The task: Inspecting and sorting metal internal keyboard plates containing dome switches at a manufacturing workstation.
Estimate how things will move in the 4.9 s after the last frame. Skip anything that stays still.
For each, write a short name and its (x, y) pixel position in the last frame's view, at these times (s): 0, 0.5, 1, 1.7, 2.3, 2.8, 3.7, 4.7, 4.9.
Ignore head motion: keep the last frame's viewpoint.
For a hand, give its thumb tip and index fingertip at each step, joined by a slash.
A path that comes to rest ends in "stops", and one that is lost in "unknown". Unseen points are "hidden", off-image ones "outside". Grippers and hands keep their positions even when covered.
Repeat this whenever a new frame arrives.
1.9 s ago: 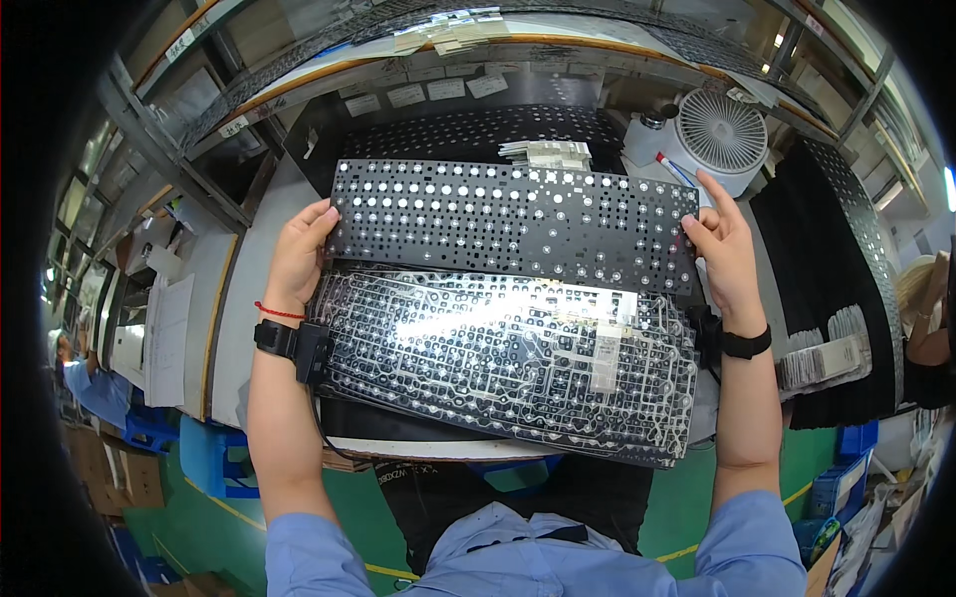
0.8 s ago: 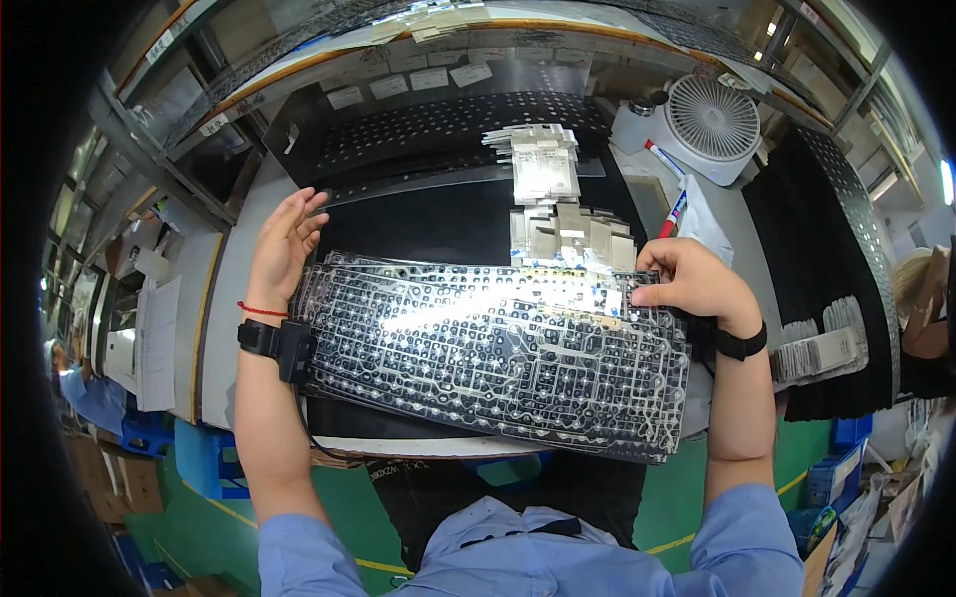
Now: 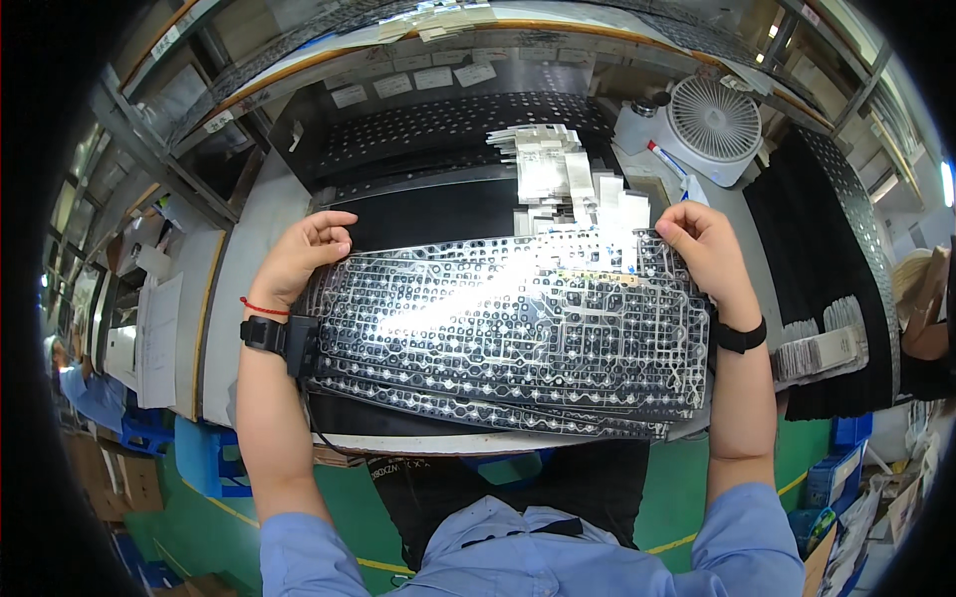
perforated keyboard plate with circuit film: (505, 336) (500, 347) (506, 248) (499, 237) (492, 193) (499, 202) (446, 130) stops
perforated keyboard plate with circuit film: (496, 264) (492, 320) (492, 320) (492, 320) (492, 320) (492, 320) (492, 313) (493, 284) (498, 276)
left hand: (346, 242)/(356, 220) (343, 223)/(356, 216) (327, 205)/(344, 210) (324, 205)/(333, 206) (303, 197)/(312, 200) (305, 195)/(318, 193) (301, 194)/(309, 182) (312, 198)/(338, 199) (310, 201)/(336, 206)
right hand: (656, 226)/(662, 229) (655, 331)/(664, 305) (668, 220)/(667, 226) (686, 195)/(676, 194) (685, 196)/(678, 202) (692, 194)/(688, 183) (644, 254)/(649, 238) (664, 219)/(661, 227) (674, 210)/(669, 218)

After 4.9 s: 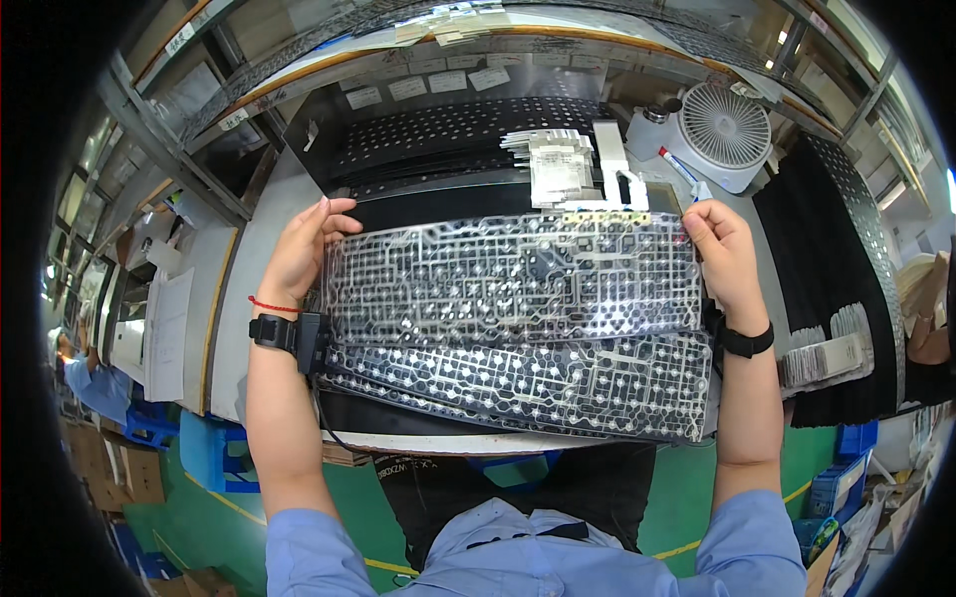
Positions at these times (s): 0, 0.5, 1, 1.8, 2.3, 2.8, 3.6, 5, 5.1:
perforated keyboard plate with circuit film: (512, 278) (512, 232) (509, 214) (513, 209) (519, 203) (513, 192) (462, 132) stops
left hand: (325, 199)/(351, 205) (336, 203)/(348, 210) (325, 198)/(338, 202) (319, 197)/(329, 207) (327, 195)/(340, 187) (329, 198)/(339, 196) (461, 312)/(479, 280) (567, 292)/(554, 299) (567, 313)/(547, 317)
right hand: (686, 216)/(681, 224) (693, 205)/(685, 213) (687, 206)/(680, 221) (698, 199)/(690, 215) (699, 206)/(697, 198) (698, 206)/(697, 183) (633, 256)/(633, 225) (662, 216)/(657, 205) (662, 216)/(658, 205)

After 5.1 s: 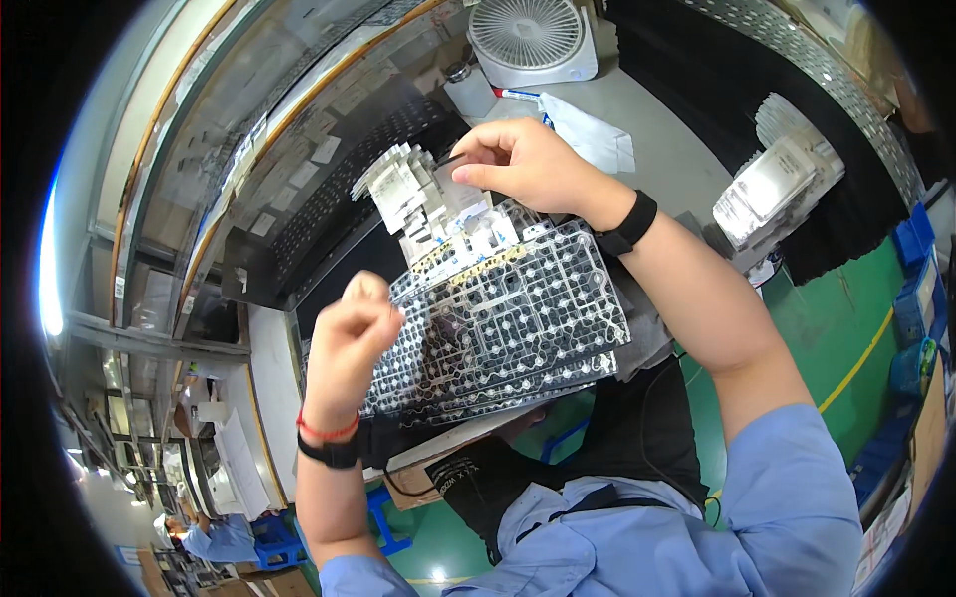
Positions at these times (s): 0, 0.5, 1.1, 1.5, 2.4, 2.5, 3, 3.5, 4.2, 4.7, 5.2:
perforated keyboard plate with circuit film: (471, 336) (471, 336) (471, 336) (471, 336) (471, 336) (471, 336) (471, 336) (471, 336) (446, 292) (446, 271) (437, 272)
left hand: (404, 323)/(398, 332) (366, 511)/(365, 508) (375, 533)/(378, 522) (439, 482)/(417, 424) (452, 354)/(444, 305) (432, 286)/(422, 266) (457, 245)/(446, 259) (415, 230)/(415, 243) (385, 455)/(378, 459) (304, 320)/(305, 299) (301, 319)/(307, 303)
right hand: (456, 179)/(456, 169) (463, 177)/(462, 170) (526, 255)/(487, 193) (502, 220)/(494, 197) (543, 252)/(546, 210) (545, 253)/(548, 211) (539, 262)/(538, 220) (537, 261)/(536, 221) (498, 172)/(495, 166) (509, 136)/(507, 136) (515, 132)/(520, 135)

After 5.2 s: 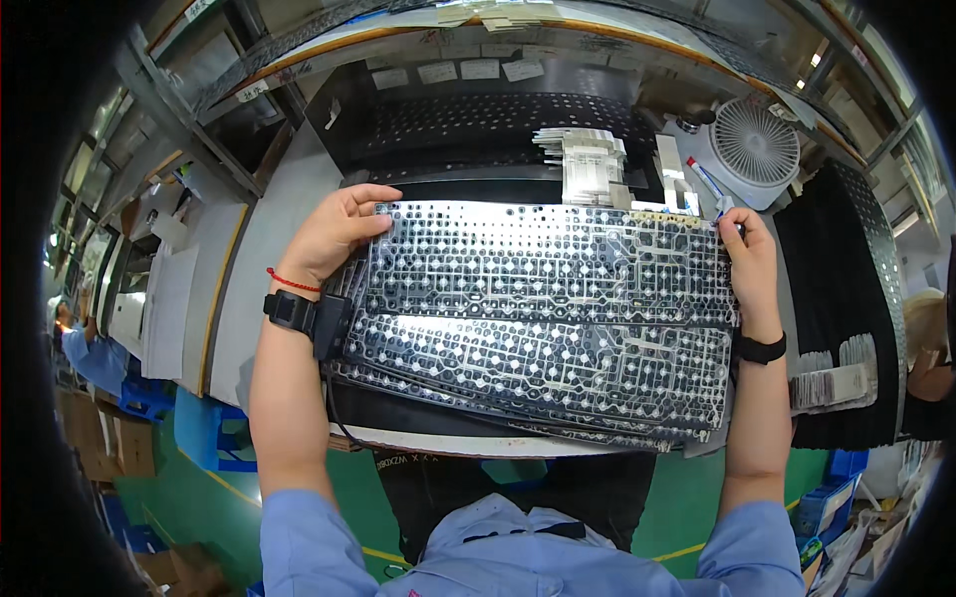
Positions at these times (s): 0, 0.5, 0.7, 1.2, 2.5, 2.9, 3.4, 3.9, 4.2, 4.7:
perforated keyboard plate with circuit film: (553, 263) (550, 257) (552, 252) (547, 214) (540, 230) (542, 192) (544, 189) (542, 197) (533, 167) (537, 171)
left hand: (387, 209)/(399, 194) (379, 193)/(385, 208) (370, 178)/(384, 188) (360, 178)/(373, 186) (354, 183)/(366, 188) (353, 180)/(365, 173) (349, 177)/(360, 170) (348, 177)/(359, 171) (340, 173)/(351, 163) (341, 175)/(353, 165)
right hand: (721, 220)/(719, 223) (719, 219)/(714, 223) (722, 215)/(716, 219) (727, 214)/(715, 209) (713, 228)/(715, 194) (713, 239)/(710, 209) (705, 253)/(708, 223) (708, 260)/(709, 244) (751, 216)/(757, 204) (770, 210)/(745, 202)

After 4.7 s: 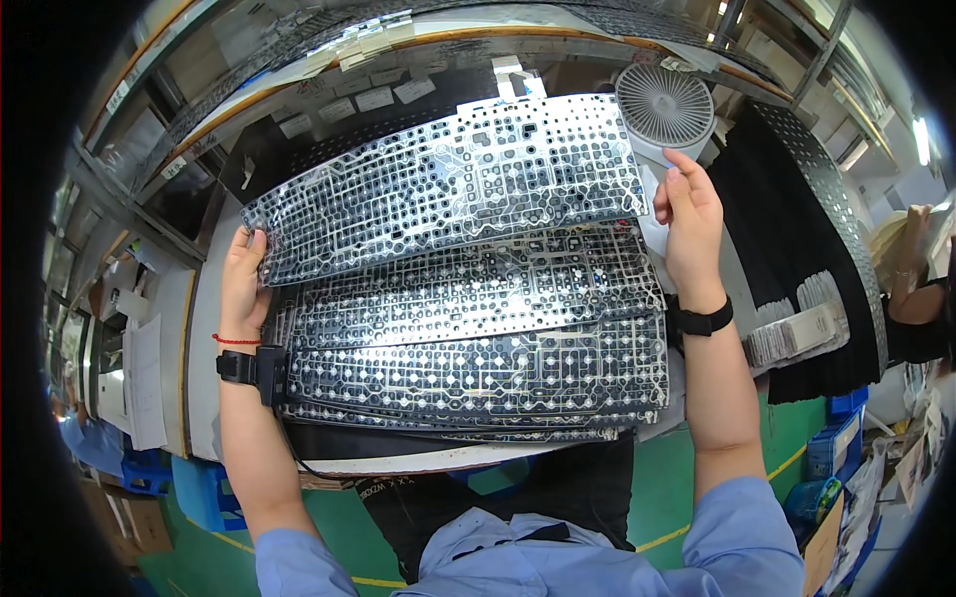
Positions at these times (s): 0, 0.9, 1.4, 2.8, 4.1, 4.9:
perforated keyboard plate with circuit film: (448, 184) (448, 217) (448, 190) (382, 147) stops
perforated keyboard plate with circuit film: (466, 291) (466, 291) (466, 291) (459, 261) (450, 210) (455, 212)
left hand: (260, 230)/(271, 218) (275, 232)/(289, 226) (252, 225)/(270, 231) (279, 236)/(300, 233) (266, 232)/(277, 233) (280, 235)/(288, 227)
right hand: (680, 168)/(652, 167) (617, 199)/(609, 175) (654, 176)/(640, 182) (624, 198)/(623, 202) (640, 185)/(628, 195) (639, 193)/(635, 182)

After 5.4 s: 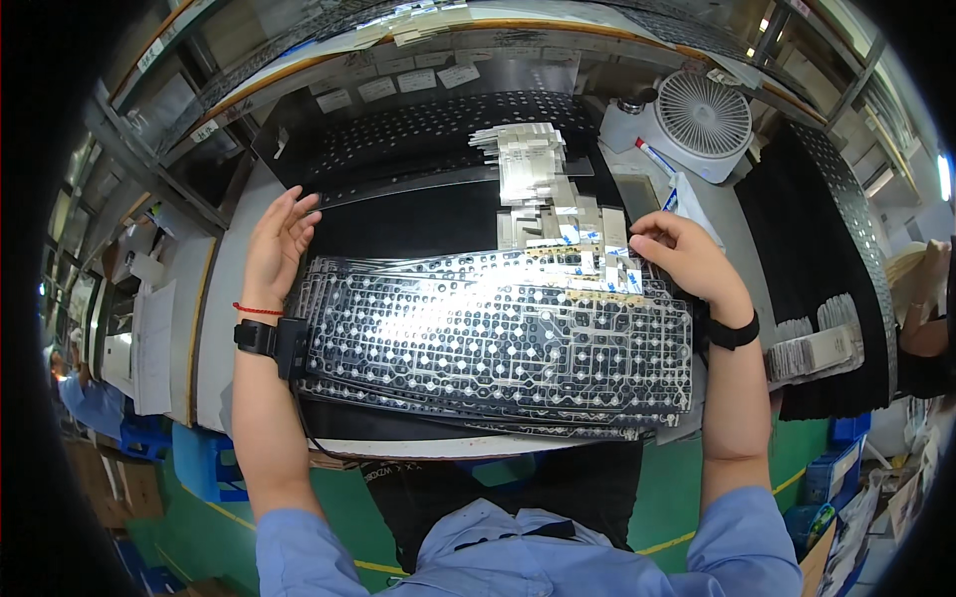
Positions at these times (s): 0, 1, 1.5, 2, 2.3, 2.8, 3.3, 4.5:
perforated keyboard plate with circuit film: (485, 269) (484, 259) (484, 257) (484, 257) (499, 238) (500, 253) (510, 253) (494, 204)
perforated keyboard plate with circuit film: (497, 348) (497, 348) (494, 343) (500, 324) (510, 304) (504, 306) (505, 335) (505, 335)
left hand: (286, 198)/(301, 189) (342, 248)/(353, 223) (334, 231)/(350, 221) (331, 225)/(348, 220) (338, 237)/(349, 219) (332, 230)/(343, 219) (329, 224)/(340, 217) (317, 207)/(325, 208)
right hand: (635, 243)/(637, 245) (660, 203)/(663, 205) (649, 310)/(661, 288) (651, 263)/(648, 253) (664, 220)/(660, 205) (656, 248)/(646, 208) (679, 194)/(678, 187) (681, 187)/(669, 195)

